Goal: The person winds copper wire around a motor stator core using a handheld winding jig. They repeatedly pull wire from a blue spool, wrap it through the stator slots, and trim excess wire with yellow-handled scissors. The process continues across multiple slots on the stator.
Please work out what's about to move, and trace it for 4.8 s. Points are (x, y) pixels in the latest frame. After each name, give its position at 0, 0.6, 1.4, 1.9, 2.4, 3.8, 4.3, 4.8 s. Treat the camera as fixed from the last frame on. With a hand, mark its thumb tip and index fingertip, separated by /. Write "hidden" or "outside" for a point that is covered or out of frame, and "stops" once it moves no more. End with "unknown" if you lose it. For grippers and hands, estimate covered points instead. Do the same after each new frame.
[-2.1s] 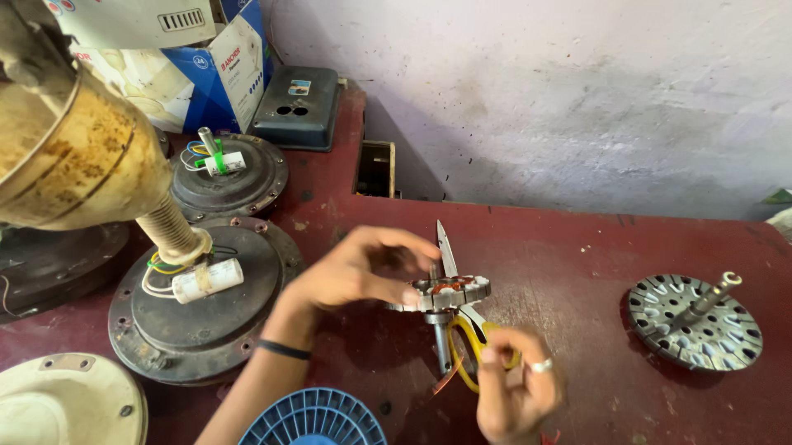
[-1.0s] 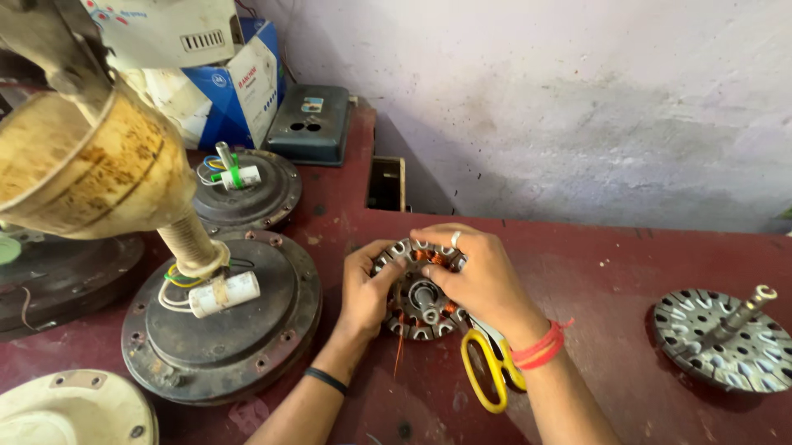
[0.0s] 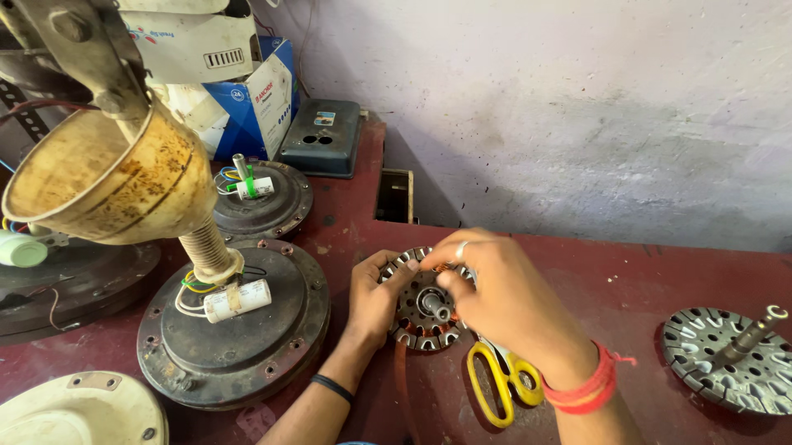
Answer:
stator core with copper windings and shaft: (426, 299) (425, 300) (441, 284) (431, 296) (428, 302) (426, 282) (422, 308) (427, 326)
thin copper wire strand: (401, 358) (398, 361) (383, 371) (382, 380) (351, 405) (455, 405) (500, 383) (478, 382)
left hand: (412, 262)/(415, 268) (407, 260)/(417, 267) (406, 279)/(413, 274) (403, 261)/(416, 262) (410, 265)/(414, 266) (407, 278)/(398, 278) (400, 318)/(394, 301) (406, 337)/(400, 312)
right hand: (441, 283)/(426, 268) (432, 281)/(425, 271) (363, 367)/(366, 364) (464, 280)/(445, 257) (425, 280)/(426, 269) (477, 299)/(458, 291) (441, 250)/(442, 285) (438, 273)/(455, 308)

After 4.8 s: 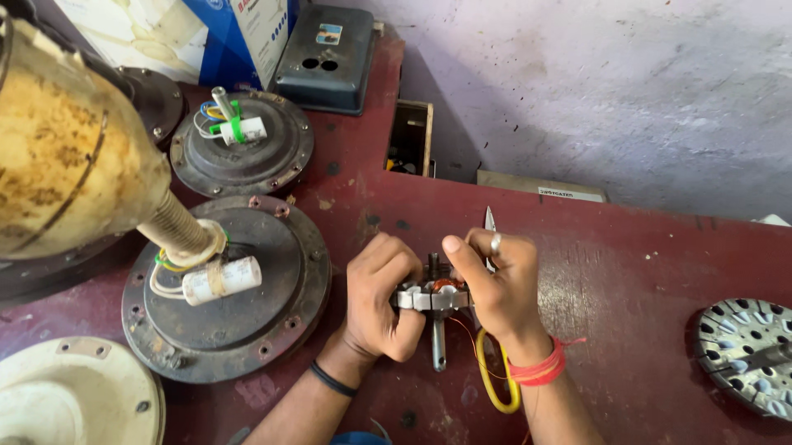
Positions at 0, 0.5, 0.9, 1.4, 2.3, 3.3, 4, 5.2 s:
stator core with copper windings and shaft: (437, 298) (430, 284) (419, 273) (444, 266) (443, 270) (436, 264) (442, 268) (433, 265)
blue plastic wire spool: (359, 440) (359, 440) (359, 440) (359, 440) (359, 440) (359, 440) (359, 440) (341, 444)
thin copper wire strand: (485, 358) (476, 346) (468, 390) (460, 306) (446, 344) (437, 295) (439, 359) (416, 327)
left hand: (413, 307)/(409, 281) (415, 292)/(408, 273) (402, 290)/(394, 267) (439, 247)/(433, 224) (463, 277)/(455, 255) (427, 238)/(432, 249) (470, 275)/(453, 261) outside/(403, 414)
right hand: (454, 240)/(469, 278) (442, 239)/(468, 269) (425, 233)/(450, 259) (471, 277)/(462, 279) (464, 405)/(453, 418) (432, 314)/(441, 310) (447, 413)/(442, 404) outside

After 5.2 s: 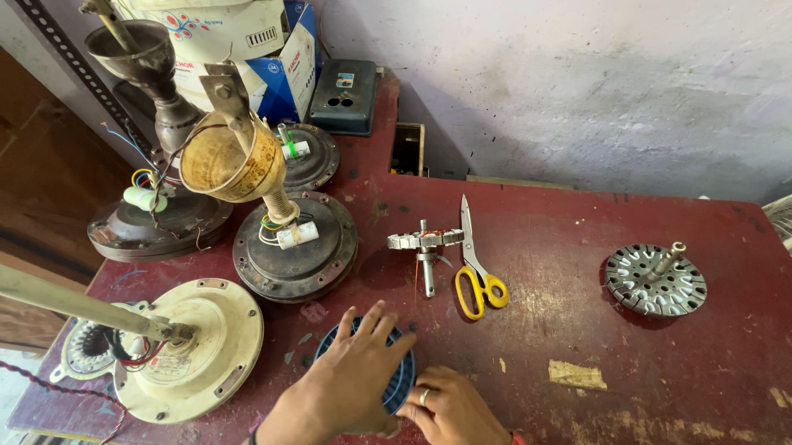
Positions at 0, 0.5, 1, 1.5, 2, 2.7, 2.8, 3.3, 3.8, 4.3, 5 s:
blue plastic wire spool: (365, 366) (342, 373) (360, 380) (355, 390) (369, 390) (343, 346) (344, 346) (346, 342) (338, 357) stops
thin copper wire strand: (417, 290) (420, 320) (419, 322) (418, 326) (419, 327) (401, 289) (400, 293) (401, 293) (399, 297) (413, 278) (421, 271)
left hand: (384, 435)/(407, 338) (363, 436)/(394, 344) (392, 440)/(398, 326) (374, 440)/(375, 331) outside/(406, 329) (367, 400)/(386, 300) (378, 402)/(383, 289) (389, 392)/(369, 285) (371, 403)/(379, 317) (400, 227)/(415, 209) (411, 231)/(425, 227)
right hand: (407, 409)/(410, 402) (436, 359)/(442, 361) (429, 365)/(437, 368) (421, 375)/(431, 375) (424, 377)/(431, 373) (389, 310)/(390, 306) (390, 311)/(390, 307) (390, 311)/(395, 308) (390, 315)/(394, 315) (389, 310)/(400, 300) (419, 275)/(417, 276)

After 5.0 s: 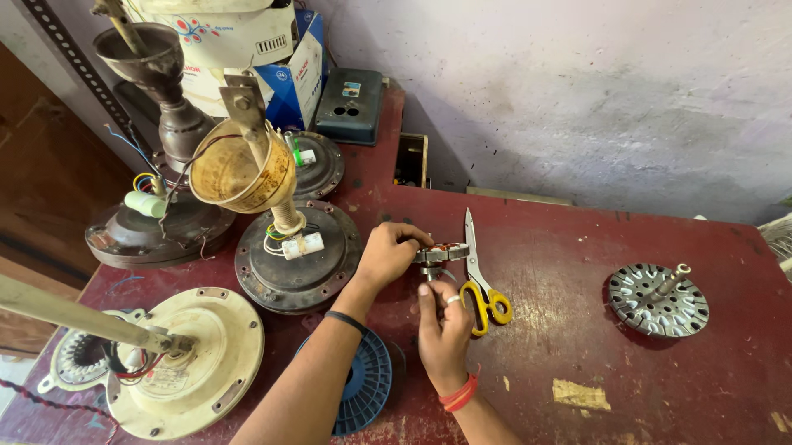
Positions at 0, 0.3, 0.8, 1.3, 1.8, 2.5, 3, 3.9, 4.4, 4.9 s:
thin copper wire strand: (423, 284) (406, 304) (453, 292) (429, 325) (436, 319) (424, 287) (434, 329) (436, 308) (440, 301) (438, 301)
left hand: (413, 243)/(427, 240) (411, 245)/(427, 242) (433, 252)/(436, 247) (421, 279)/(425, 255) (421, 280)/(429, 255) (420, 276)/(430, 254) (427, 279)/(430, 255) (400, 374)/(374, 295) (381, 414)/(346, 328) (366, 410)/(359, 339)
right hand: (421, 288)/(419, 289) (411, 262)/(408, 261) (468, 300)/(461, 309) (435, 341)/(430, 337) (441, 338)/(447, 320) (432, 281)/(424, 287) (448, 375)/(441, 381) (383, 406)/(390, 395) (384, 390)/(393, 383) (382, 398)/(389, 388)

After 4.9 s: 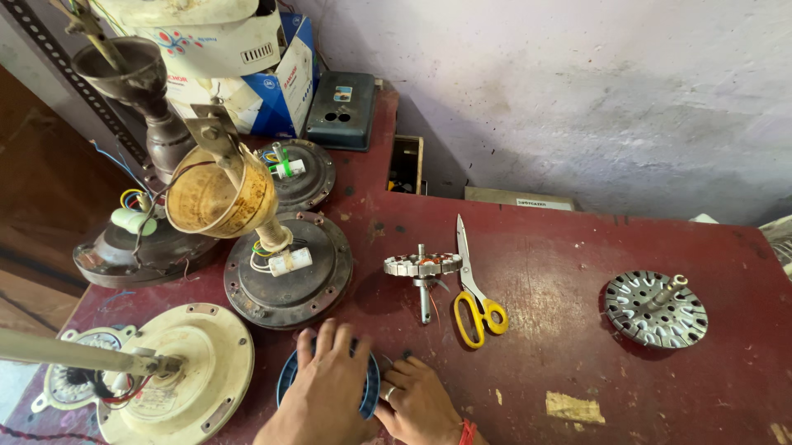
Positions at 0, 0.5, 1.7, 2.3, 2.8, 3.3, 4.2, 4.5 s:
thin copper wire strand: (434, 307) (414, 323) (412, 312) (402, 286) (394, 275) (403, 266) (432, 276) (433, 276)
left hand: (360, 420)/(354, 347) (388, 444)/(416, 374) (404, 257)/(413, 247) (398, 261)/(408, 258) (391, 267)/(411, 257) (390, 261)/(411, 253) (420, 286)/(418, 259) (418, 284)/(422, 256)
right hand: (378, 406)/(385, 396) (383, 401)/(386, 392) (413, 320)/(419, 316) (406, 286)/(403, 284) (395, 285)/(393, 273) (409, 265)/(404, 266) (438, 276)/(437, 274) (440, 282)/(437, 281)

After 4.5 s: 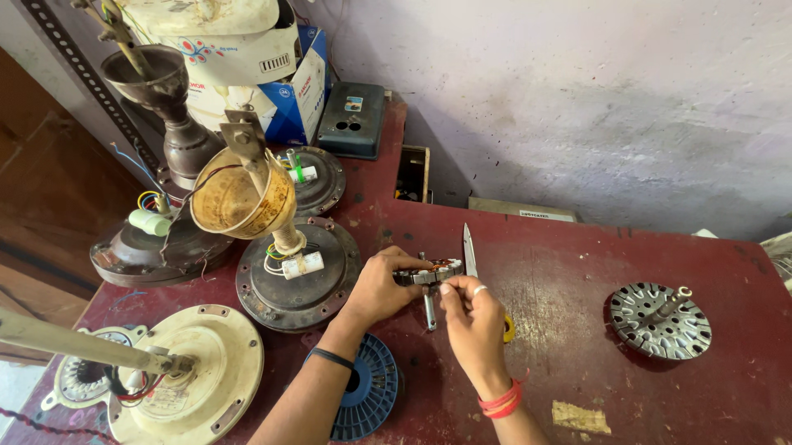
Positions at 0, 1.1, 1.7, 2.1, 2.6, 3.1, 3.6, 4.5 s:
blue plastic wire spool: (351, 382) (351, 382) (351, 382) (351, 382) (351, 382) (341, 395) (337, 399) (344, 397)
thin copper wire strand: (439, 284) (430, 294) (435, 348) (425, 330) (423, 316) (408, 339) (407, 327) (407, 320)
left hand: (424, 291)/(428, 264) (426, 287)/(430, 265) (429, 291)/(429, 267) (427, 290)/(427, 268) (425, 278)/(425, 259) outside/(385, 364) outside/(388, 359) (388, 440)/(372, 349)
right hand: (446, 290)/(443, 289) (438, 287)/(429, 291) (447, 395)/(441, 401) (420, 426)/(419, 417) (381, 443)/(392, 418) (393, 405)/(404, 406) (391, 386)/(393, 379) (390, 380)/(390, 374)

